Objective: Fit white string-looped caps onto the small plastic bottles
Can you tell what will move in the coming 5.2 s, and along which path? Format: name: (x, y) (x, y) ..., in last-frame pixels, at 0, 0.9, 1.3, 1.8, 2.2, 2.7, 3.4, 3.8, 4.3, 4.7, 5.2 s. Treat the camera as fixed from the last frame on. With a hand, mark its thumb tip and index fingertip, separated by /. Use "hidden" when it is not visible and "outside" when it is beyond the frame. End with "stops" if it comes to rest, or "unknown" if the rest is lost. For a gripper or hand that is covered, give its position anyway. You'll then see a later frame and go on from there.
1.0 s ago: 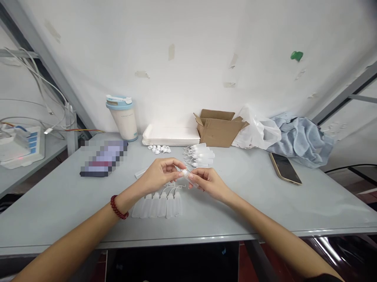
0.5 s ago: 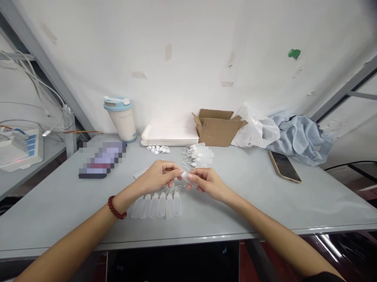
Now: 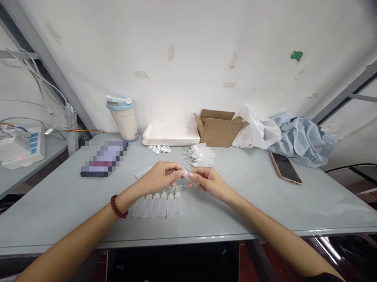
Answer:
small translucent plastic bottle: (190, 177) (190, 172) (191, 170) (191, 173) (191, 174) (191, 171) (194, 176) (207, 178) (205, 178) (206, 180) (207, 182)
white string-looped cap: (184, 173) (184, 171) (184, 170) (185, 173) (185, 173) (185, 170) (187, 176) (199, 177) stops
left hand: (186, 172)/(185, 178) (187, 173)/(187, 177) (187, 168)/(185, 180) (187, 173)/(185, 184) (187, 174)/(186, 182) (186, 172)/(187, 168) (187, 175)/(185, 186) (175, 159)/(176, 159) (154, 152)/(158, 151) (154, 154)/(162, 156) (154, 157)/(159, 158)
right hand: (189, 173)/(189, 182) (193, 171)/(190, 177) (193, 172)/(189, 171) (193, 174)/(189, 175) (191, 172)/(189, 177) (192, 171)/(189, 171) (192, 176)/(187, 177) (205, 162)/(201, 161) (209, 173)/(204, 169) (193, 187)/(185, 183) (184, 207)/(176, 208)

